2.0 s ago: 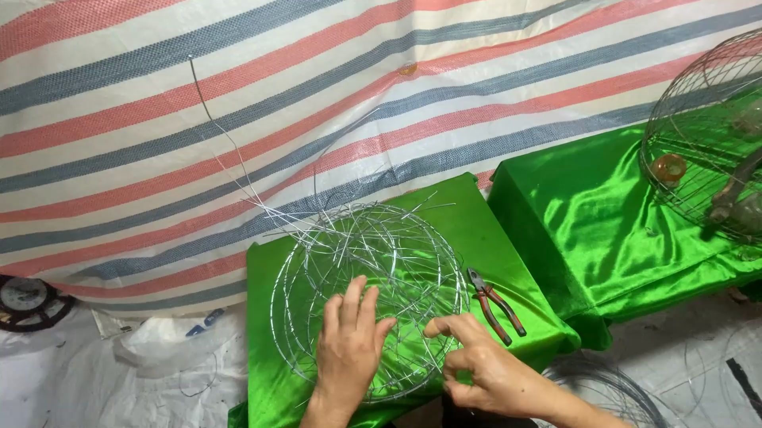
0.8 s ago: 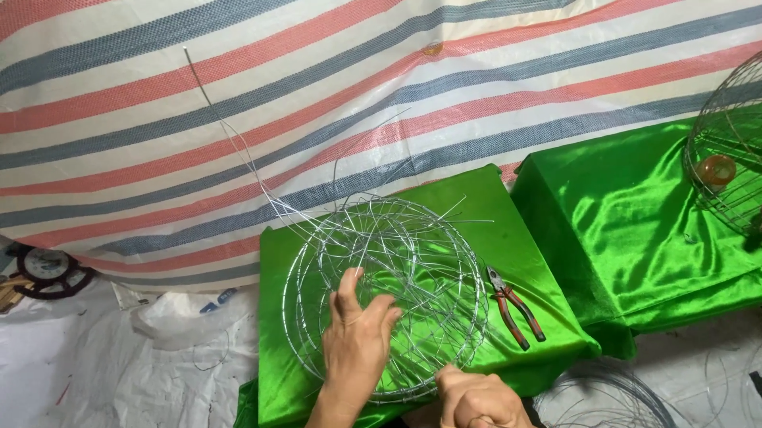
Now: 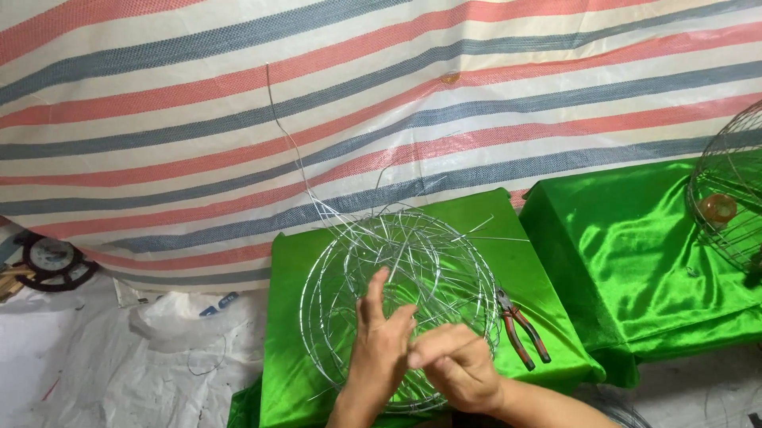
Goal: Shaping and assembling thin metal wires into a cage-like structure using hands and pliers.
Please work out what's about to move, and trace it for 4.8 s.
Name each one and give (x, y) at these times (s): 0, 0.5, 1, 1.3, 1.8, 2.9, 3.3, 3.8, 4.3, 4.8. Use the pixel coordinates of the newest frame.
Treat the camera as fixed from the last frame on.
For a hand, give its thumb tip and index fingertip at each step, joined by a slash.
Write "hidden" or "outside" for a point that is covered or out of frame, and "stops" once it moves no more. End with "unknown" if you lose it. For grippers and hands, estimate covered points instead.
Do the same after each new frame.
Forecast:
red and black pliers: (514, 321) (514, 321) (514, 321) (514, 321) (514, 321) (531, 318) (515, 396) (428, 383) (427, 377) (427, 376)
left hand: (419, 328)/(414, 312) (408, 306)/(402, 281) (399, 319)/(400, 294) (417, 304)/(410, 300) (408, 292)/(399, 281) (407, 306)/(400, 303) (407, 309)/(404, 308) (403, 310)/(400, 315) stops
right hand: (434, 362)/(414, 365) (364, 324)/(352, 280) (409, 308)/(407, 299) (414, 306)/(412, 311) (410, 305)/(428, 326) (534, 324)/(538, 336) outside/(516, 427) outside/(421, 405) outside/(413, 394) outside/(418, 397)

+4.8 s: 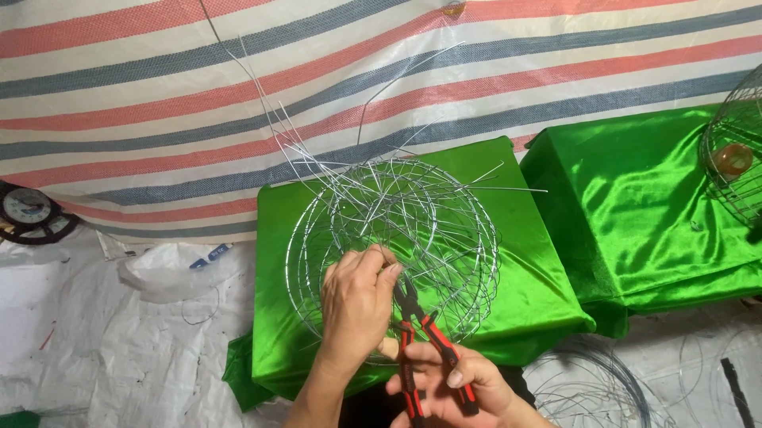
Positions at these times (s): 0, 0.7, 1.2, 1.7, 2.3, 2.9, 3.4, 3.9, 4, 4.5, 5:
red and black pliers: (420, 334) (414, 337) (491, 285) (457, 262) (455, 261) (547, 267) (519, 258) (520, 269) stops
left hand: (395, 267)/(393, 269) (397, 266)/(394, 270) (395, 266)/(394, 271) (399, 269)/(399, 264) (408, 267)/(396, 236) (396, 264)/(392, 224) (361, 242)/(351, 222) (398, 247)/(373, 216) (393, 245)/(372, 216) (381, 242)/(366, 222) (388, 240)/(365, 218)
right hand: (450, 385)/(410, 354) (413, 387)/(409, 372) (493, 295)/(493, 274) (454, 265)/(461, 239) (459, 271)/(470, 246) (543, 299)/(548, 273) (512, 283)/(523, 266) (439, 281)/(436, 271) (419, 271)/(417, 256) (409, 265)/(402, 260) (407, 271)/(404, 262)

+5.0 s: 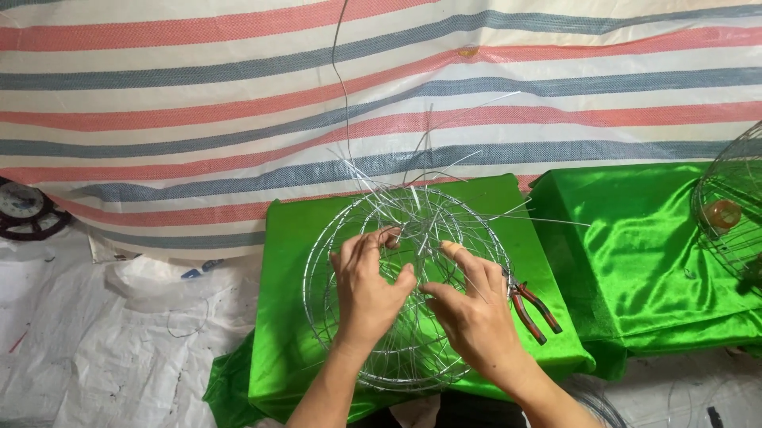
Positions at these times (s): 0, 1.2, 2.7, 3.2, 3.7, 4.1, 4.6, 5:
left hand: (409, 265)/(387, 242) (403, 265)/(389, 243) (417, 258)/(397, 257) (398, 257)/(394, 255) (409, 256)/(394, 254) (401, 252)/(392, 251) (397, 263)/(373, 225) (402, 267)/(340, 222)
right hand: (428, 298)/(425, 288) (428, 282)/(417, 250) (479, 296)/(479, 282) (442, 311)/(448, 301) (425, 302)/(435, 295) (440, 303)/(444, 303) (427, 280)/(440, 285) (425, 268)/(440, 278)

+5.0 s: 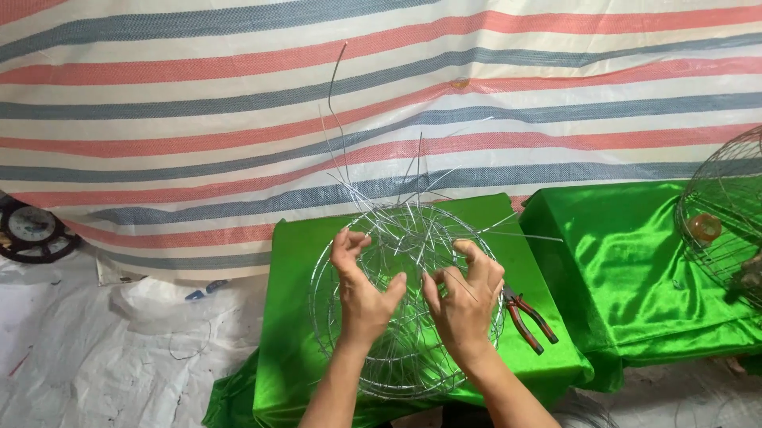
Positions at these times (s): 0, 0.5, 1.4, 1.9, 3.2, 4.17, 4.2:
round silver wire cage frame: (406, 300) (406, 300) (412, 300) (413, 303) (421, 308) (436, 324) (435, 324)
left hand: (402, 272)/(346, 230) (424, 284)/(378, 235) (420, 267)/(390, 239) (420, 267)/(383, 231) (423, 267)/(393, 239) (435, 282)/(399, 248) (433, 285)/(400, 253)
right hand: (423, 274)/(437, 284) (430, 268)/(448, 288) (435, 277)/(436, 270) (437, 277)/(436, 276) (460, 345)/(467, 338) (497, 323)/(480, 325) (497, 320)/(481, 321)

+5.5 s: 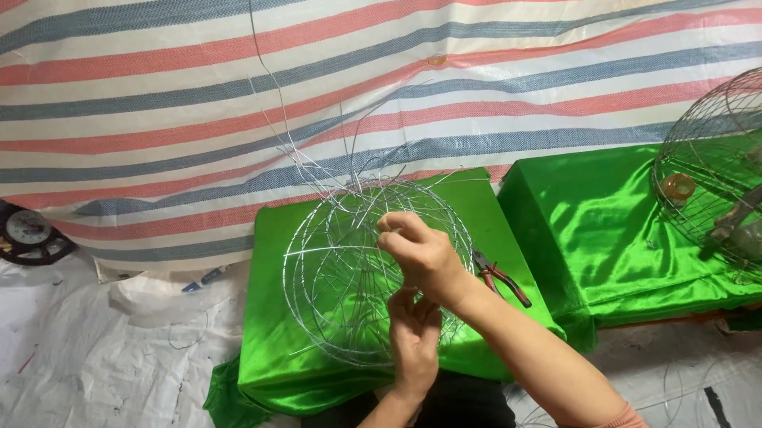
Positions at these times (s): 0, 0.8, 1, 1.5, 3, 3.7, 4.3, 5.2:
left hand: (439, 314)/(421, 291) (433, 321)/(411, 284) (435, 304)/(421, 269) (424, 309)/(420, 294) (454, 373)/(426, 374) (395, 275)/(398, 272) (414, 312)/(420, 296) (428, 335)/(412, 311)
right hand: (390, 234)/(387, 241) (394, 247)/(402, 254) (404, 251)/(390, 250) (423, 279)/(419, 242) (417, 290)/(438, 285) (425, 310)/(419, 305) (472, 362)/(467, 356) (425, 394)/(435, 361)

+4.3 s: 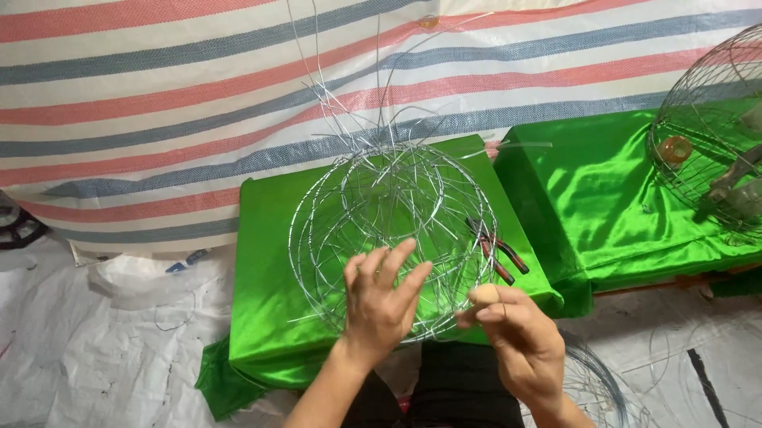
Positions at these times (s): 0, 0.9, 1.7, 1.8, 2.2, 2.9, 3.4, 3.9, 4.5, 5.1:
round silver wire cage frame: (392, 244) (389, 240) (384, 246) (387, 241) (388, 234) (388, 234) (398, 226) (402, 226) (390, 227) (380, 228)
red and black pliers: (493, 246) (493, 246) (493, 246) (493, 246) (493, 246) (493, 246) (491, 243) (499, 251) (572, 279) (511, 309)
left hand: (419, 278)/(427, 260) (433, 302)/(416, 278) (422, 289)/(415, 288) (419, 286)/(423, 269) (432, 289)/(418, 286) (428, 291)/(412, 274) (424, 274)/(416, 249) (409, 267)/(412, 263) (406, 265)/(405, 266) (403, 260)/(405, 265)
right hand: (487, 325)/(482, 318) (436, 359)/(447, 325) (400, 251)/(388, 246) (407, 289)/(409, 237) (424, 283)/(414, 271) (480, 281)/(473, 268) (492, 265)/(502, 262) (507, 276)/(518, 261) (557, 329)/(558, 306) (516, 354)/(483, 333)

